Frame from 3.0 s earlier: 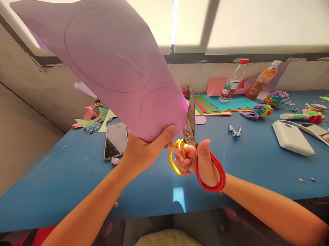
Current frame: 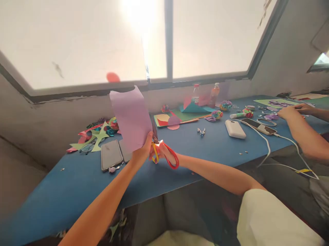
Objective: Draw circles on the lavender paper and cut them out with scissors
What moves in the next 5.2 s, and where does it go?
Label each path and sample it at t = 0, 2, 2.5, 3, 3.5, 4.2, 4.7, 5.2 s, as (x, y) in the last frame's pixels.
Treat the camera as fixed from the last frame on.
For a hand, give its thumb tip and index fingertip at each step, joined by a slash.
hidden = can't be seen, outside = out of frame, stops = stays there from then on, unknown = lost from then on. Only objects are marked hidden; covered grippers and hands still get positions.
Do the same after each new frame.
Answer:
right hand: (161, 141)/(170, 155) (164, 139)/(155, 158) unknown

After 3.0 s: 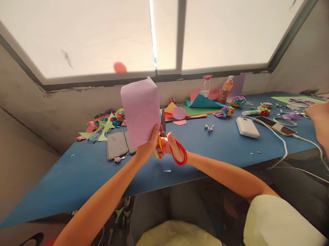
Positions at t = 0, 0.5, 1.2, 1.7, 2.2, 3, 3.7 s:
left hand: (160, 124)/(160, 146) (161, 123)/(158, 145) (162, 124)/(159, 144) (163, 124)/(157, 141) (161, 124)/(155, 142) (156, 124)/(153, 136) (159, 124)/(155, 139)
right hand: (169, 130)/(158, 149) (171, 132)/(159, 149) (170, 132)/(159, 150) (170, 132)/(159, 150) (169, 132)/(162, 148) (163, 134)/(163, 149) (170, 131)/(153, 147)

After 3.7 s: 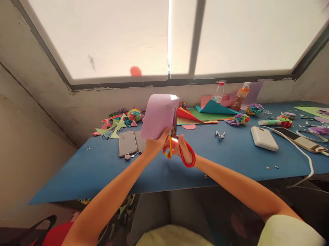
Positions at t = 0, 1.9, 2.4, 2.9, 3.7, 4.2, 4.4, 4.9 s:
lavender paper sheet: (159, 115) (137, 109) (137, 114) (139, 116) (142, 113) (145, 114) (141, 114) (135, 114)
small metal drawing compass: (220, 136) hidden hidden (186, 122) stops
left hand: (170, 127)/(165, 140) (151, 116)/(147, 126) (152, 117)/(149, 127) (154, 118)/(151, 126) (155, 118)/(152, 128) (158, 118)/(154, 129) (155, 117)/(153, 126) (152, 114)/(153, 123)
right hand: (181, 134)/(163, 148) (210, 128)/(213, 129) (186, 114)/(189, 116) (182, 123)/(184, 119) (189, 122)/(189, 121) (171, 123)/(173, 126) (173, 140)/(174, 139) (180, 146)/(180, 139)

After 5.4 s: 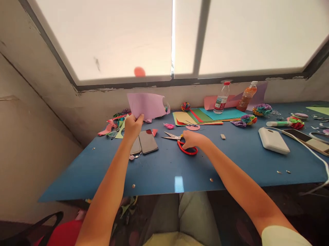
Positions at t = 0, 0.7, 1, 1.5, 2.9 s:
lavender paper sheet: (147, 106) (153, 101) (146, 103) (137, 104) (137, 97)
red and yellow handled scissors: (179, 139) (186, 119) (187, 115) (166, 134) (166, 135)
right hand: (185, 150)/(185, 142) (179, 119)/(188, 119) (186, 115)/(183, 120) (163, 137)/(168, 141) (160, 138)/(168, 139)

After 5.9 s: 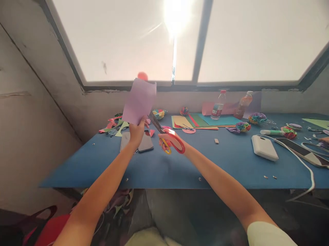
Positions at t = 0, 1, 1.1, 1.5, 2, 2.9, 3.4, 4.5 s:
right hand: (156, 135)/(164, 137) (157, 132)/(158, 135) (160, 130)/(157, 136) (160, 130)/(159, 140) stops

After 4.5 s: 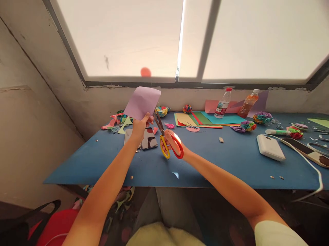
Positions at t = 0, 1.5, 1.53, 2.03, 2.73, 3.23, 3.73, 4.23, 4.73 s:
lavender paper sheet: (142, 103) (157, 120) (156, 120) (161, 104) (159, 103) (157, 103) stops
red and yellow handled scissors: (164, 134) (169, 136) (169, 136) (170, 130) stops
left hand: (152, 112)/(151, 119) (167, 129)/(166, 134) (167, 129)/(165, 134) (167, 122)/(165, 131) (165, 121)/(163, 132) (166, 120)/(163, 132) (167, 122)/(163, 135) (169, 122)/(165, 137) (169, 123)/(165, 137)
right hand: (163, 129)/(164, 137) (173, 123)/(165, 139) (171, 123)/(164, 138) (160, 136)/(168, 127) (163, 137)/(162, 141) (172, 129)/(159, 141) (176, 127)/(162, 140) (175, 126)/(163, 140) (177, 126)/(167, 140)

